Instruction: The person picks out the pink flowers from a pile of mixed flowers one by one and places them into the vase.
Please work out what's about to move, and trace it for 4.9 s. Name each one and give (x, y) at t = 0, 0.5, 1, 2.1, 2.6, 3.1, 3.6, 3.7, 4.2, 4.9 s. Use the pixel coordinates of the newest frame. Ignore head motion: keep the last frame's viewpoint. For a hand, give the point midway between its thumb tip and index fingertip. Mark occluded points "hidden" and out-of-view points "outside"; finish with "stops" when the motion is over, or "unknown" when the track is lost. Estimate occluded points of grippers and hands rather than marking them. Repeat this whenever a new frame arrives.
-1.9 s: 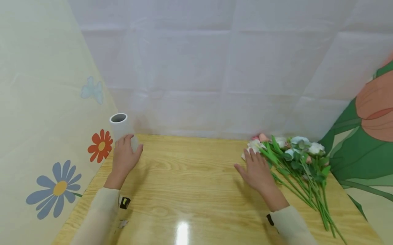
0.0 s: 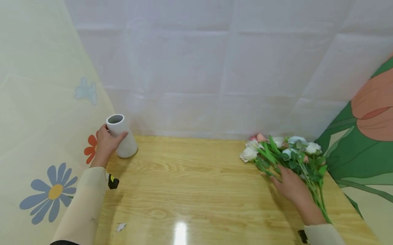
white ceramic vase: (122, 136) (123, 136) (123, 136) (123, 137) (125, 140) (127, 141) (128, 143) (128, 143) (129, 144) (129, 146)
white rose with leafy stem: (266, 170) (266, 170) (265, 168) (263, 171) (256, 168) (250, 165) (244, 163) (245, 163) (246, 166) (246, 166)
left hand: (126, 127) (127, 125) (127, 124) (127, 125) (129, 128) (130, 130) (132, 132) stops
right hand: (283, 172) (289, 175) (291, 182) (290, 185) (278, 184) (268, 180) (261, 177) (260, 176) (270, 176) (293, 179)

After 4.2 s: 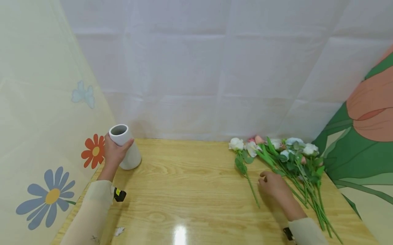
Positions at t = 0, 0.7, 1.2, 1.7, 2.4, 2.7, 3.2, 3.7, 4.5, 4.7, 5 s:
white ceramic vase: (126, 147) (126, 149) (127, 150) (127, 151) (128, 151) (128, 152) (129, 152) (129, 153) (130, 154) stops
pink tulip: (276, 165) (276, 165) (276, 165) (276, 165) (270, 168) (267, 169) (265, 169) (265, 168) (267, 162) (268, 158) (271, 155)
right hand: (269, 177) (291, 180) (295, 185) (294, 184) (283, 179) (279, 182) (274, 178) (273, 176) (272, 170) (272, 167) (273, 164)

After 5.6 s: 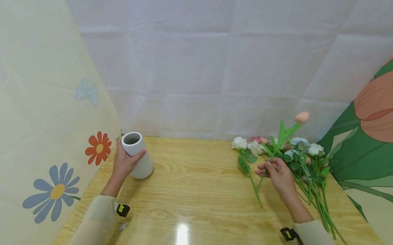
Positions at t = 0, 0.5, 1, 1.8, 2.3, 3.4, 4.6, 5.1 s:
white ceramic vase: (138, 155) (141, 157) (145, 160) (151, 163) (156, 167) (163, 173) stops
pink tulip: (276, 151) (273, 146) (271, 143) (267, 139) (262, 137) (252, 132) (230, 114) (219, 109)
left hand: (143, 144) (147, 146) (151, 149) (158, 153) (163, 155) (172, 162) (174, 163) (174, 165)
right hand: (274, 161) (270, 159) (268, 158) (262, 155) (257, 153) (245, 151) (220, 135) (209, 129)

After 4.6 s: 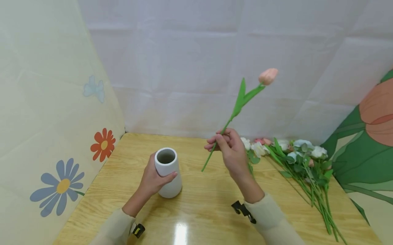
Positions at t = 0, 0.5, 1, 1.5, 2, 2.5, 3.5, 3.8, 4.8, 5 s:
pink tulip: (235, 114) (225, 109) (214, 105) (205, 105) (193, 109) (189, 115) (171, 139) stops
right hand: (225, 135) (214, 129) (203, 125) (194, 125) (184, 133) (177, 140) (176, 150) (180, 151) (199, 144) (203, 145)

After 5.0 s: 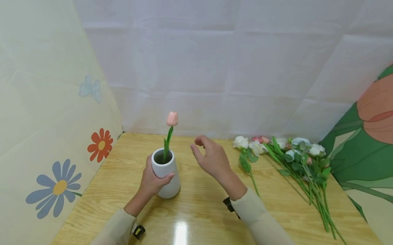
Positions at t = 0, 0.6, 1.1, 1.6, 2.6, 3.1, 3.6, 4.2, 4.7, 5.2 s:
right hand: (201, 144) (211, 146) (220, 148) (232, 150) (261, 159) (275, 164) (282, 168) (290, 173) (293, 176) (296, 178)

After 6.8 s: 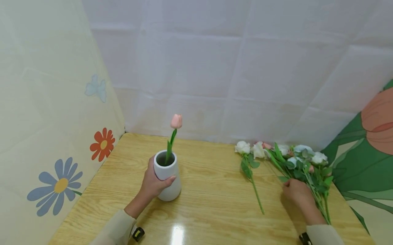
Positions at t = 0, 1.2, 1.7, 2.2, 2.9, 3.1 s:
white flower with thin stem: hidden (255, 169) (247, 167) stops

